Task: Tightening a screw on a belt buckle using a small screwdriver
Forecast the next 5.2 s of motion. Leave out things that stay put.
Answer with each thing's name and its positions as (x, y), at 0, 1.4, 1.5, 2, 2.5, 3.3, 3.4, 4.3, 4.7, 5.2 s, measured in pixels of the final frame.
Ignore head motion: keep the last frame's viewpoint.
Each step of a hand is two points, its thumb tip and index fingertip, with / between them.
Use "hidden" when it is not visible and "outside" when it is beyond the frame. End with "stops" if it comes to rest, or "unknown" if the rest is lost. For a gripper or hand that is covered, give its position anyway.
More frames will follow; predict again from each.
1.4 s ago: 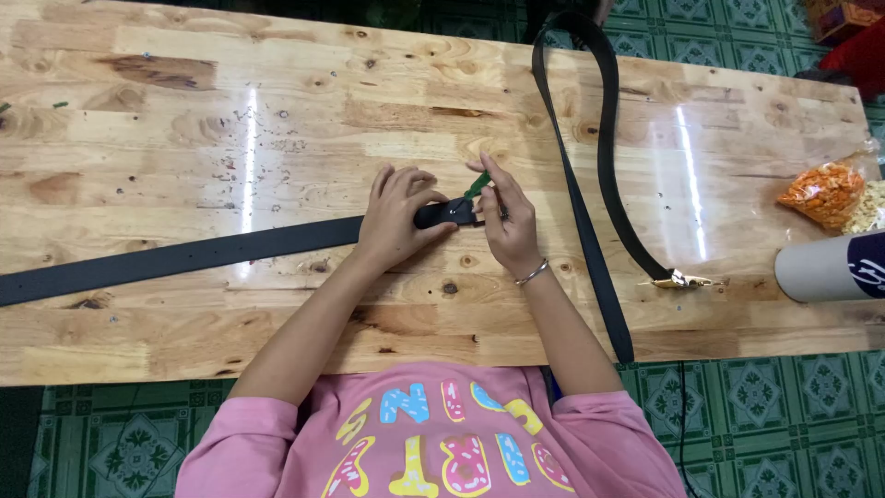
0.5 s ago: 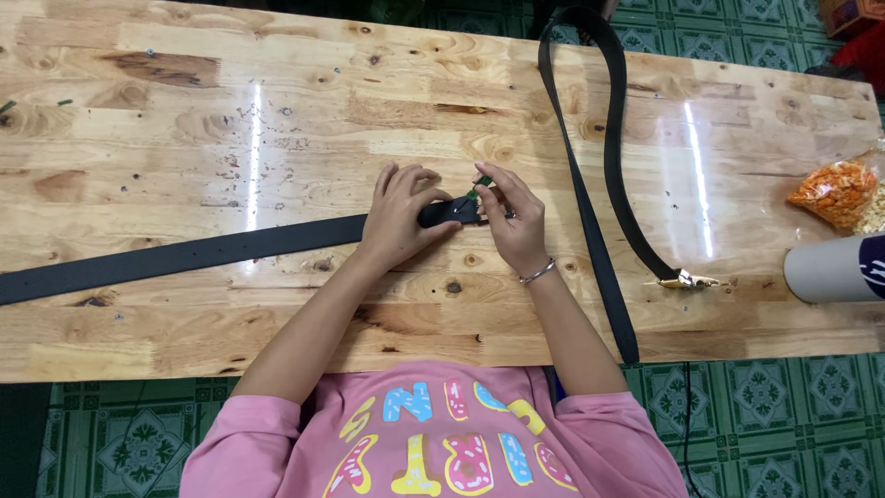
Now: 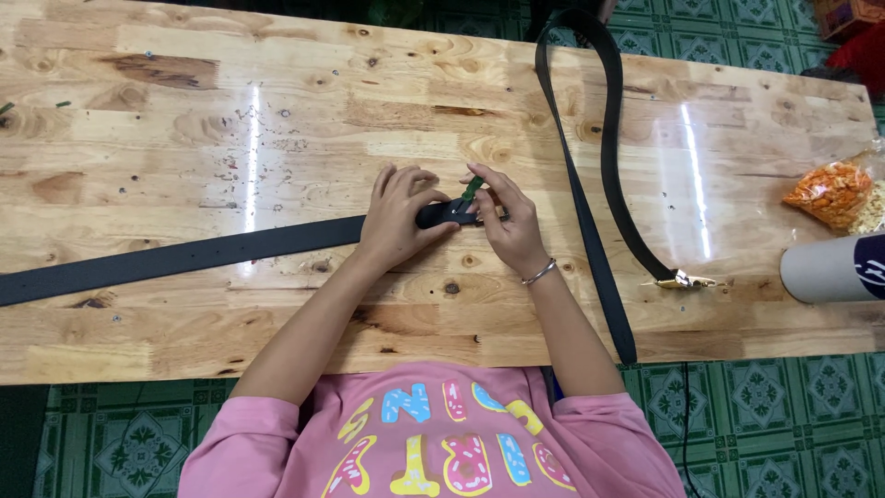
small green-handled screwdriver: (470, 191) (498, 170) (495, 170) (476, 172) stops
left hand: (455, 230)/(447, 203) (458, 231)/(447, 203) (458, 231)/(448, 202) (462, 225)/(450, 177) (421, 201)/(435, 160) (433, 197)/(442, 168) (433, 198)/(444, 168) (431, 201)/(440, 178) (433, 211)/(444, 182) (432, 212)/(441, 185)
right hand: (480, 191)/(470, 163) (513, 168)/(521, 144) (511, 166)/(519, 142) (495, 177)/(499, 151) (483, 186)/(475, 171) (480, 187)/(470, 169) (484, 183)/(474, 160) (494, 174)/(488, 162) (490, 171)/(498, 157) (480, 175)/(494, 162)

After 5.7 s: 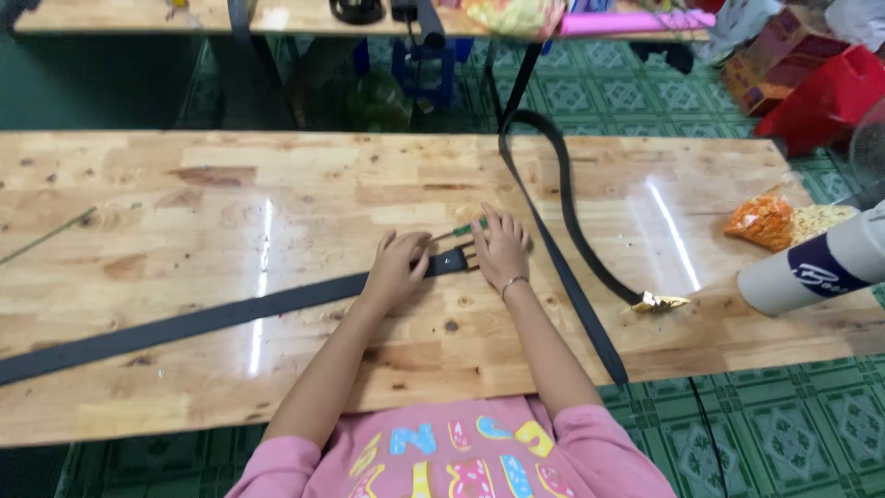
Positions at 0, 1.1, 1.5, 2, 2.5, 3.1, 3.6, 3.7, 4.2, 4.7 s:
small green-handled screwdriver: (460, 231) (460, 231) (460, 231) (460, 231) (460, 231) (462, 233) (482, 209) (486, 209) (491, 221) (476, 238)
left hand: (426, 254)/(431, 237) (423, 251)/(433, 241) (424, 252)/(432, 241) (425, 249)/(433, 239) (428, 254)/(436, 241) (445, 268)/(439, 247) stops
right hand: (473, 222)/(482, 206) (469, 231)/(470, 212) (471, 229)/(470, 211) (471, 230)/(470, 212) (472, 230)/(468, 217) (472, 236)/(470, 226) (490, 219)/(491, 211) (493, 214)/(494, 206) (501, 213)/(496, 213) (471, 239)/(471, 233)

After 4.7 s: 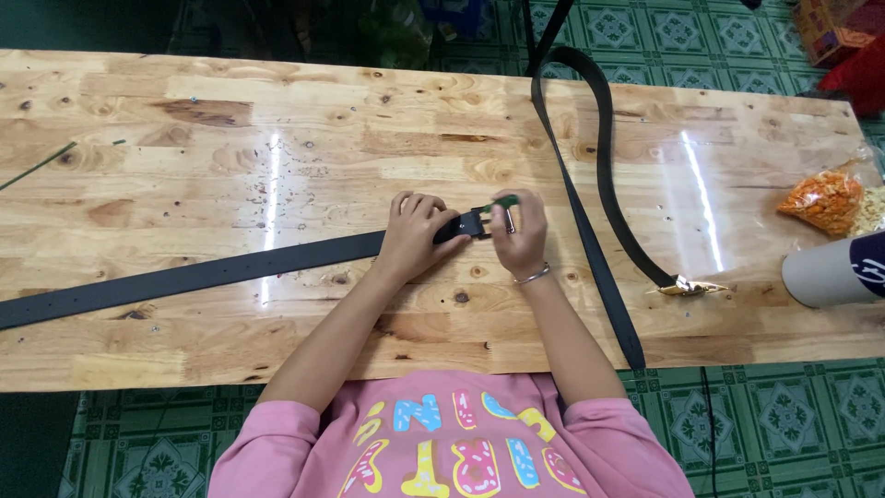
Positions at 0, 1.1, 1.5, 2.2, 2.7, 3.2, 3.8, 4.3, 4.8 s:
black belt with rectangular pin buckle: (268, 263) (270, 261) (271, 261) (269, 263) (261, 265) (272, 259) (282, 256) stops
right hand: (492, 206)/(494, 199) (492, 204)/(495, 183) (495, 207)/(494, 186) (497, 202)/(497, 184) (508, 201)/(512, 185) (513, 198)/(514, 177) (495, 198)/(496, 178) (488, 200)/(490, 183) (483, 202)/(485, 184)

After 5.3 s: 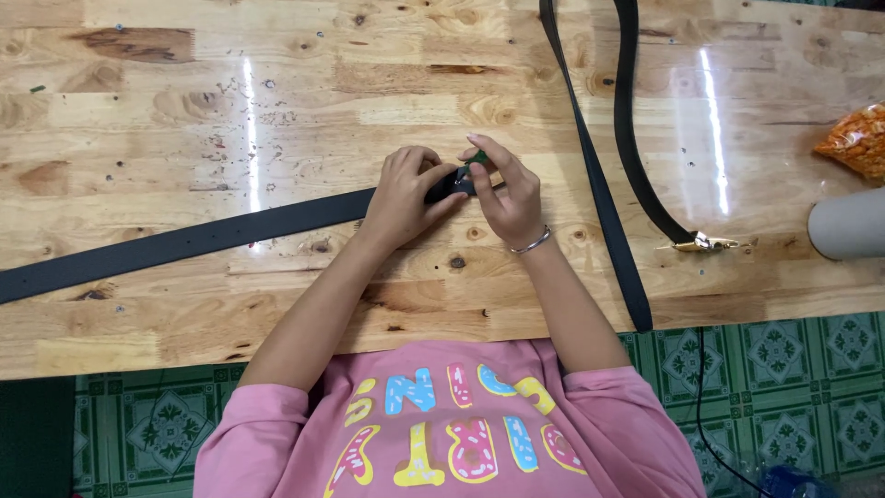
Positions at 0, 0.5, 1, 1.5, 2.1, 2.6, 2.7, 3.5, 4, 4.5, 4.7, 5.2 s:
small green-handled screwdriver: (473, 162) (472, 160) (472, 160) (492, 154) (487, 157) (483, 160) (481, 162) (480, 160) (527, 141) stops
left hand: (461, 198)/(454, 170) (457, 198)/(454, 172) (459, 199)/(454, 170) (422, 180)/(431, 131) (387, 150)/(410, 134) (405, 160)/(426, 153) (407, 161)/(426, 155) (412, 165)/(426, 167) (413, 165)/(425, 169) (452, 197)/(447, 173) stops
right hand: (474, 162)/(470, 136) (479, 157)/(471, 131) (479, 157)/(471, 134) (504, 154)/(505, 124) (498, 149)/(497, 123) (496, 153)/(489, 127) (492, 155)/(483, 130) (485, 157)/(484, 130) (536, 137)/(549, 107) (542, 128)/(548, 97) (542, 126)/(546, 97) (535, 128)/(537, 101)

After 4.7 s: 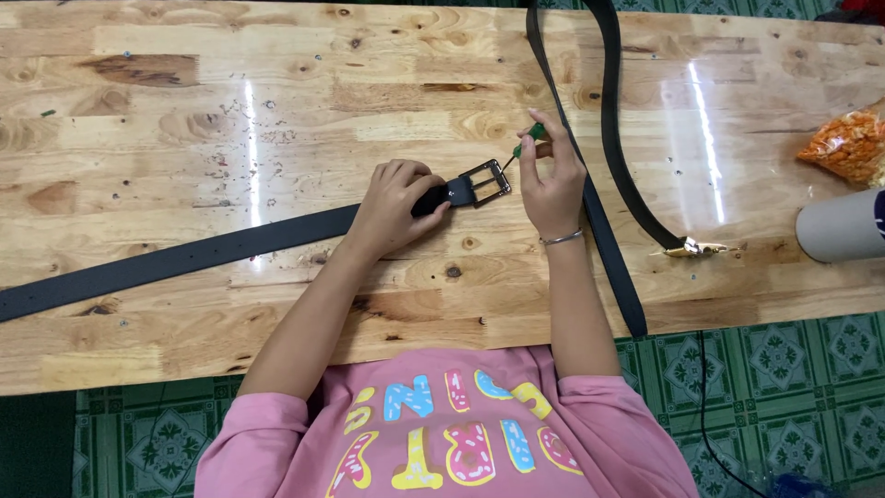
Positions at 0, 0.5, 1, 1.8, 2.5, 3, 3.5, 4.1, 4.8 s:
right hand: (530, 137)/(532, 110) (523, 139)/(523, 113) (519, 143)/(517, 115) (541, 136)/(546, 104) (533, 140)/(542, 114) (530, 140)/(540, 117) (541, 132)/(553, 113) (528, 136)/(542, 118) (524, 138)/(537, 120)

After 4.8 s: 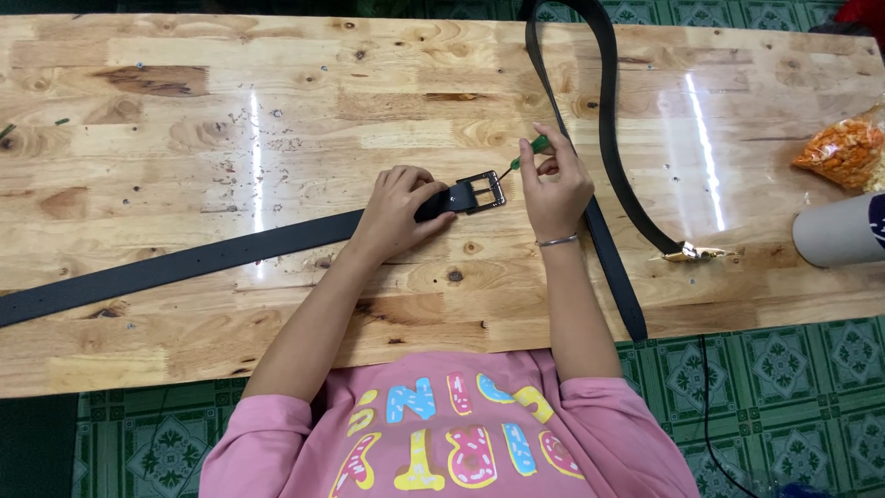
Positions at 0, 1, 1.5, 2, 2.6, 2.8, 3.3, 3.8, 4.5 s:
small green-handled screwdriver: (520, 160) (535, 154) (535, 158) stops
left hand: (450, 217)/(443, 189) (450, 216)/(445, 190) (453, 218)/(445, 186) (470, 218)/(460, 181) (476, 214)/(461, 180) stops
right hand: (524, 142)/(537, 125) (543, 135)/(552, 125) (547, 135)/(557, 128) (547, 135)/(557, 130) (550, 137)/(560, 130) stops

